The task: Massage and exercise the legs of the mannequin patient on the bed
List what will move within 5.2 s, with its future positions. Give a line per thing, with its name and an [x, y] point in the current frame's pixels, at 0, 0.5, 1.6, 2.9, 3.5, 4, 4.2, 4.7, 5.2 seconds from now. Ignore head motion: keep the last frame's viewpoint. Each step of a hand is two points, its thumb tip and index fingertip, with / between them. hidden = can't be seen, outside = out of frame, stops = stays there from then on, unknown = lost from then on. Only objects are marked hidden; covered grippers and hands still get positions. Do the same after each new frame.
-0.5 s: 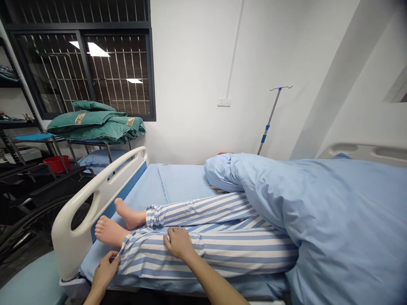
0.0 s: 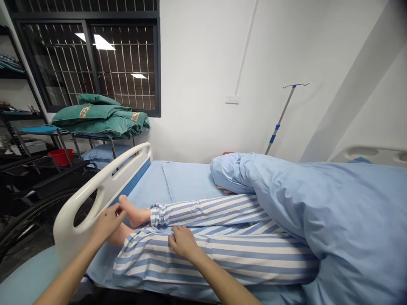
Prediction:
left hand: [123, 211]/[123, 213] [130, 199]/[130, 201] [125, 199]/[125, 203] [128, 207]/[125, 206] [128, 199]/[130, 200] [123, 201]/[123, 198] [123, 201]/[123, 199] [129, 200]/[129, 202] unknown
right hand: [170, 235]/[172, 233] [126, 222]/[133, 209] [128, 223]/[134, 211] [127, 220]/[134, 211] [128, 218]/[134, 211] [126, 221]/[134, 211] [127, 222]/[134, 212] stops

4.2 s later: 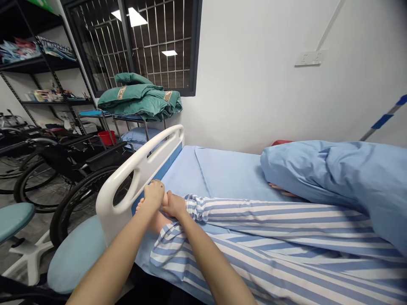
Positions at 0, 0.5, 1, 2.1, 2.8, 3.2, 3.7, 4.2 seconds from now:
mannequin's left foot and lower leg: [156, 220] [156, 220] [156, 220] [148, 219] [152, 223] stops
right hand: [162, 208]/[168, 198] [161, 206]/[169, 197] [164, 208]/[169, 198] [155, 240]/[157, 218] stops

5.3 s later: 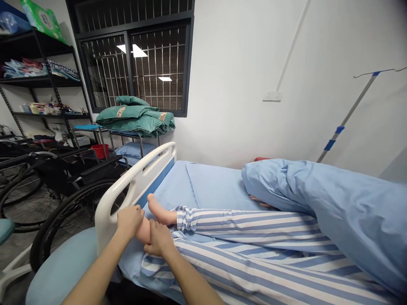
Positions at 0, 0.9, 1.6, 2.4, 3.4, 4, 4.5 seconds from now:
mannequin's right foot and lower leg: [161, 213] [161, 213] [161, 213] [161, 213] [161, 213] [155, 205] [155, 206]
left hand: [141, 209]/[138, 212] [149, 208]/[145, 210] [140, 210]/[138, 214] [147, 206]/[143, 208] [138, 224]/[130, 220] [137, 221]/[135, 227] [140, 215]/[138, 213]
right hand: [147, 248]/[150, 228] [147, 246]/[150, 229] [146, 248]/[149, 229] [147, 246]/[151, 227] [145, 242]/[149, 230] [153, 220]/[156, 207] unknown

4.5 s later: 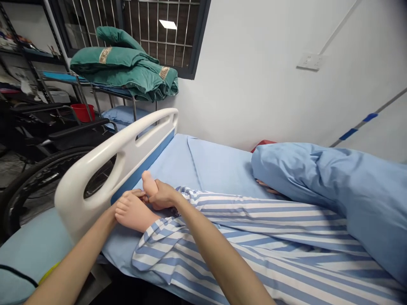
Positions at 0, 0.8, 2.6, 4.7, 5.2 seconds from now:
blue and white striped pajama trousers: [254, 240] [254, 240] [254, 240] [254, 240] [263, 251]
left hand: [130, 199]/[127, 193] [128, 201]/[126, 197] [111, 208]/[125, 209] [138, 222]/[134, 224] [147, 253]/[139, 252]

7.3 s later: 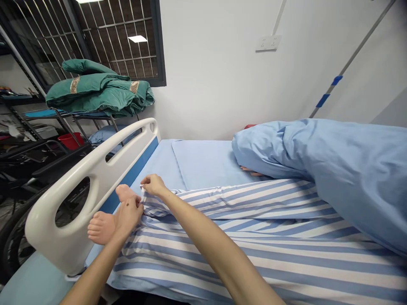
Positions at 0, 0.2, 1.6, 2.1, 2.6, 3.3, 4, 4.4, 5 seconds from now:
left hand: [141, 204]/[141, 203] [138, 210]/[137, 206] [188, 179]/[188, 188] [223, 178]/[222, 187] [245, 179]/[247, 188] [167, 187]/[168, 197] [194, 180]/[197, 188] [212, 177]/[213, 186] [239, 175]/[240, 185]
right hand: [143, 187]/[141, 185] [134, 191]/[131, 187] [196, 177]/[197, 188] [231, 176]/[230, 186] [253, 175]/[253, 185] [182, 183]/[186, 192] [203, 178]/[204, 189] [219, 176]/[221, 187] [245, 175]/[246, 185]

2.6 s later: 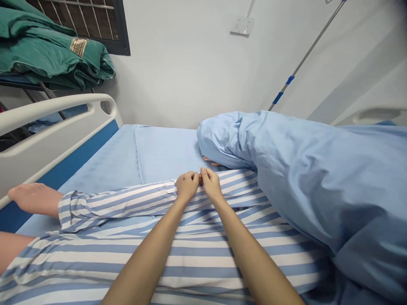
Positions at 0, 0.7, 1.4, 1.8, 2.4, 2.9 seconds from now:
left hand: [197, 172]/[198, 181] [105, 185]/[106, 196] [140, 174]/[143, 184] [161, 171]/[161, 181] [191, 168]/[191, 178] [134, 176]/[134, 188]
right hand: [202, 168]/[202, 178] [115, 180]/[122, 192] [146, 173]/[148, 185] [166, 171]/[168, 182] [195, 168]/[196, 178] [185, 172]/[189, 183]

